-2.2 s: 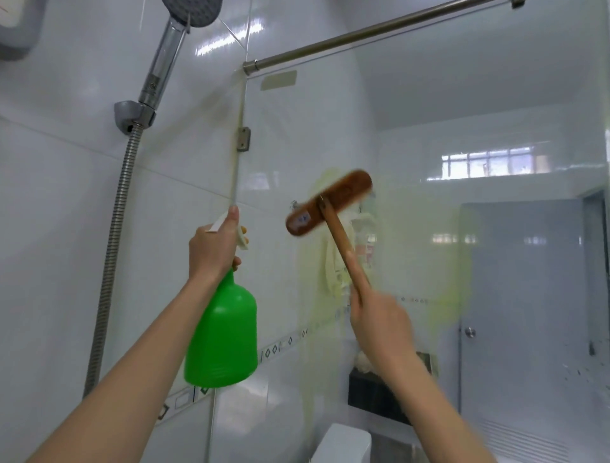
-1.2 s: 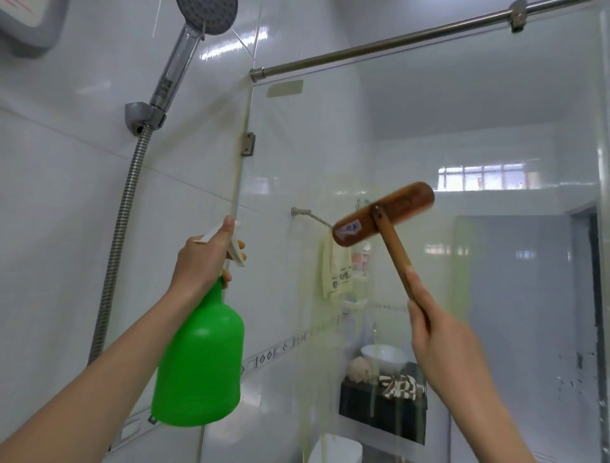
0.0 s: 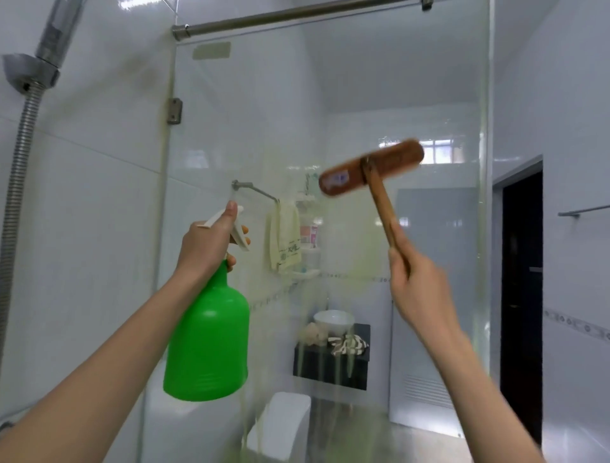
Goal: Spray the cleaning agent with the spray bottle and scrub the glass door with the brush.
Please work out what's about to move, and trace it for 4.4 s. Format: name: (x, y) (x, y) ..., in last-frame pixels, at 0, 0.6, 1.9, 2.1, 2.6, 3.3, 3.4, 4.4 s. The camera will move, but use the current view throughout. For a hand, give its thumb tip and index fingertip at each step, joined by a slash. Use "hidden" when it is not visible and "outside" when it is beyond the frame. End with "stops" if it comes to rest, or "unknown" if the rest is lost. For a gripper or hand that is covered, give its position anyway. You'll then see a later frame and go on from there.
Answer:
green spray bottle with white trigger: (210, 327) (212, 350) (119, 377) (105, 391) (95, 413) (106, 430) (118, 430) (171, 449)
wooden scrub brush: (380, 196) (405, 276) (243, 197) (249, 288) (225, 265) (267, 275) (277, 237) (364, 337)
left hand: (232, 199)/(245, 213) (239, 220)/(252, 233) (135, 245)/(156, 265) (123, 254)/(145, 274) (119, 271)/(140, 295) (135, 273)/(158, 288) (145, 273)/(164, 285) (205, 290)/(222, 298)
right hand: (393, 249)/(395, 214) (412, 359)/(422, 313) (257, 246)/(259, 215) (259, 353)/(264, 311) (242, 320)/(243, 283) (282, 328)/(281, 291) (291, 294)/(293, 258) (364, 415)/(373, 369)

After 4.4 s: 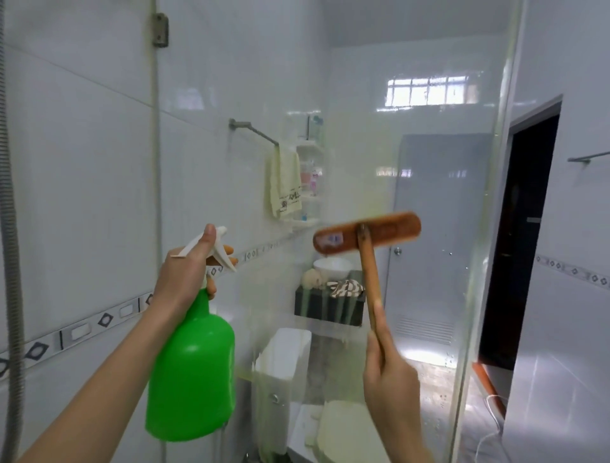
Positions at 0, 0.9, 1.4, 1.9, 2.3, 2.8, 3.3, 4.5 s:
green spray bottle with white trigger: (193, 358) (199, 365) (159, 396) (144, 437) outside outside outside (279, 441)
wooden scrub brush: (369, 264) (345, 188) (300, 270) (259, 313) (256, 344) (265, 304) (338, 342) (432, 301)
left hand: (211, 220)/(228, 230) (217, 227)/(235, 238) (175, 259)/(195, 274) (161, 298)/(184, 317) (153, 327)/(176, 346) (178, 339)/(197, 355) (216, 339)/(236, 357) (303, 317)/(316, 352)
right hand: (366, 331)/(377, 293) (344, 254)/(354, 218) (302, 338)/(308, 304) (278, 373)/(279, 338) (283, 399)/(275, 369) (295, 370)/(293, 334) (367, 422)/(366, 380) (423, 374)/(445, 337)

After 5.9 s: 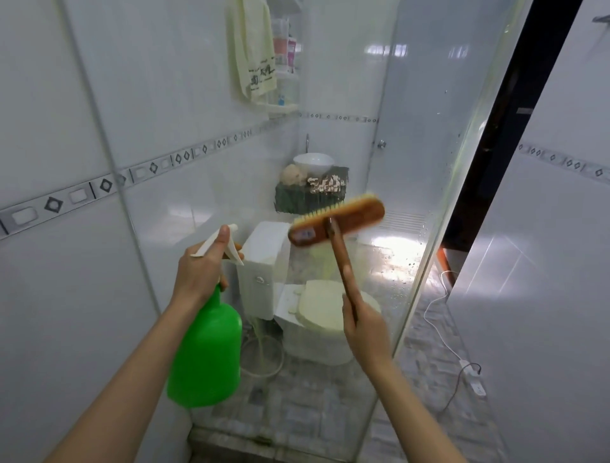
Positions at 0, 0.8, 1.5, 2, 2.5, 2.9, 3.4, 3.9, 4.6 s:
green spray bottle with white trigger: (208, 341) (231, 318) (162, 338) (123, 361) (147, 400) (177, 406) (197, 373) (235, 386) (264, 379)
wooden scrub brush: (339, 250) (387, 246) (278, 115) (204, 177) (250, 297) (256, 274) (287, 271) (343, 235) (369, 259)
left hand: (221, 223)/(243, 247) (241, 202)/(262, 222) (163, 219)/(191, 236) (110, 243)/(139, 255) (135, 287)/(158, 296) (161, 303)/(185, 318) (190, 280)/(207, 303) (244, 290)/(252, 320) (276, 284)/(288, 307)
right hand: (341, 297)/(348, 264) (376, 296)/(392, 265) (290, 179)/(297, 142) (231, 230)/(222, 195) (276, 343)/(259, 306) (283, 319)/(270, 281) (313, 324)/(303, 283) (361, 288)/(362, 249) (375, 313)/(382, 281)

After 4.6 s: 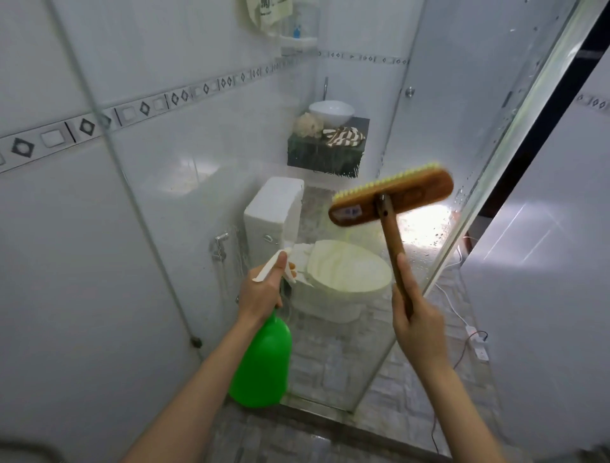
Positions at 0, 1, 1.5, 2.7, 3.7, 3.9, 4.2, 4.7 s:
green spray bottle with white trigger: (264, 350) (210, 347) (173, 356) (232, 399) (243, 419) (254, 426) (255, 439) (263, 417)
wooden scrub brush: (391, 227) (353, 274) (283, 214) (258, 285) (303, 359) (289, 353) (326, 375) (318, 357)
left hand: (280, 250)/(293, 275) (210, 242)/(231, 252) (162, 252)/(186, 258) (173, 327)/(194, 323) (216, 374)/(224, 366) (234, 386)/(244, 379) (238, 396)/(245, 385) (255, 368)/(258, 359)
right hand: (392, 289)/(404, 254) (358, 326)/(365, 293) (302, 271)/(303, 239) (272, 322)/(262, 293) (300, 377)/(297, 377) (287, 360)/(294, 364) (325, 385)/(323, 381) (319, 365)/(315, 363)

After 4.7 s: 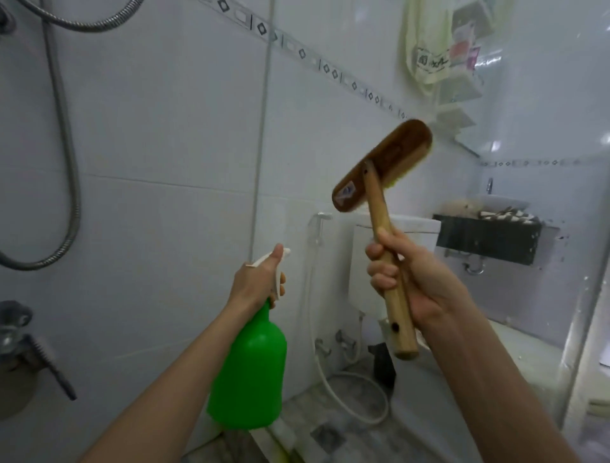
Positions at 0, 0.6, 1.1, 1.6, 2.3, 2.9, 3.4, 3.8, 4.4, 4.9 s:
green spray bottle with white trigger: (252, 361) (207, 416) outside outside (232, 458) (230, 455) outside outside outside outside
wooden scrub brush: (377, 203) (364, 275) (317, 300) (309, 260) (443, 281) (436, 94) (435, 174) (418, 324) outside (333, 385)
left hand: (280, 243)/(290, 250) (222, 278)/(244, 292) (161, 318)/(189, 321) (173, 323)/(201, 334) (237, 311)/(264, 324) (230, 317)/(260, 324) (228, 317)/(256, 334) (263, 346)/(287, 359) (267, 371)/(288, 390) (227, 352)/(245, 356)
right hand: (377, 237)/(371, 230) (359, 306)/(354, 293) (311, 327)/(310, 309) (311, 286)/(309, 273) (441, 311)/(432, 283) (437, 127)/(434, 120) (448, 213)/(435, 192) (445, 398)/(432, 350) outside (327, 413)/(325, 382)

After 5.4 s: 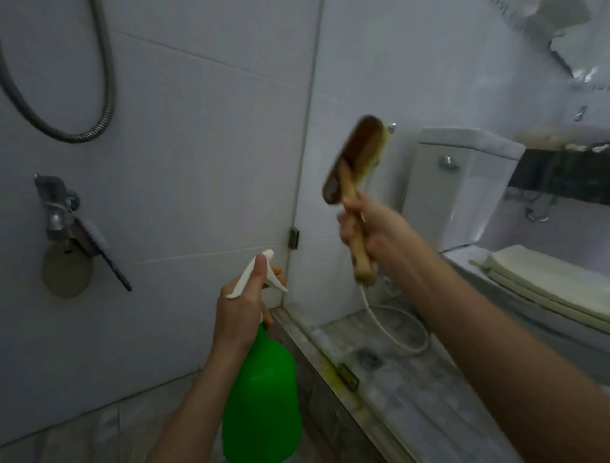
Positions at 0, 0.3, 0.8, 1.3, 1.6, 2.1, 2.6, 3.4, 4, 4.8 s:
green spray bottle with white trigger: (261, 380) (254, 389) (253, 427) (248, 443) (240, 436) outside outside outside outside outside
wooden scrub brush: (349, 186) (345, 217) (326, 303) (330, 360) (308, 336) (357, 391) (394, 433) outside outside (381, 343)
left hand: (261, 251)/(285, 264) (260, 263)/(282, 272) (263, 306)/(280, 310) (260, 322)/(279, 334) (248, 326)/(266, 332) (259, 352)/(275, 361) (292, 354)/(305, 357) (345, 435)/(345, 412) (337, 376)/(352, 375) (299, 338)/(315, 332)
right hand: (344, 210)/(344, 199) (346, 240)/(339, 224) (322, 334)/(322, 308) (334, 391)/(337, 364) (301, 361)/(308, 337) (360, 437)/(362, 398) outside/(405, 442) outside outside (396, 393)/(393, 353)

